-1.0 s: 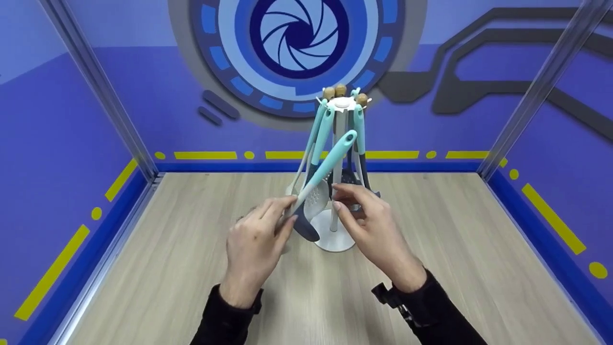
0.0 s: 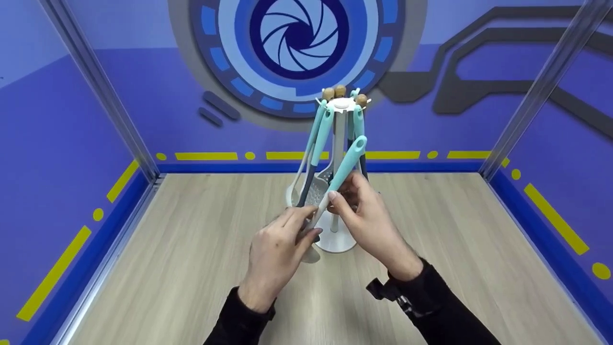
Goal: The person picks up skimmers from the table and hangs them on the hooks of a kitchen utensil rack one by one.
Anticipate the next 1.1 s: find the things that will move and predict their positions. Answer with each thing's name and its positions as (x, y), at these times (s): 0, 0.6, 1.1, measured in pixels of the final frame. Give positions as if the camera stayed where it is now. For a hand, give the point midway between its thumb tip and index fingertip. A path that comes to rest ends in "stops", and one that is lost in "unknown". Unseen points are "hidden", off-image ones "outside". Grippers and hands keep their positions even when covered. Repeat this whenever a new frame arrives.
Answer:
gray skimmer with teal handle: (329, 195) (335, 180) (338, 174)
left hand: (322, 223) (318, 221) (306, 212)
right hand: (335, 191) (339, 175) (340, 166)

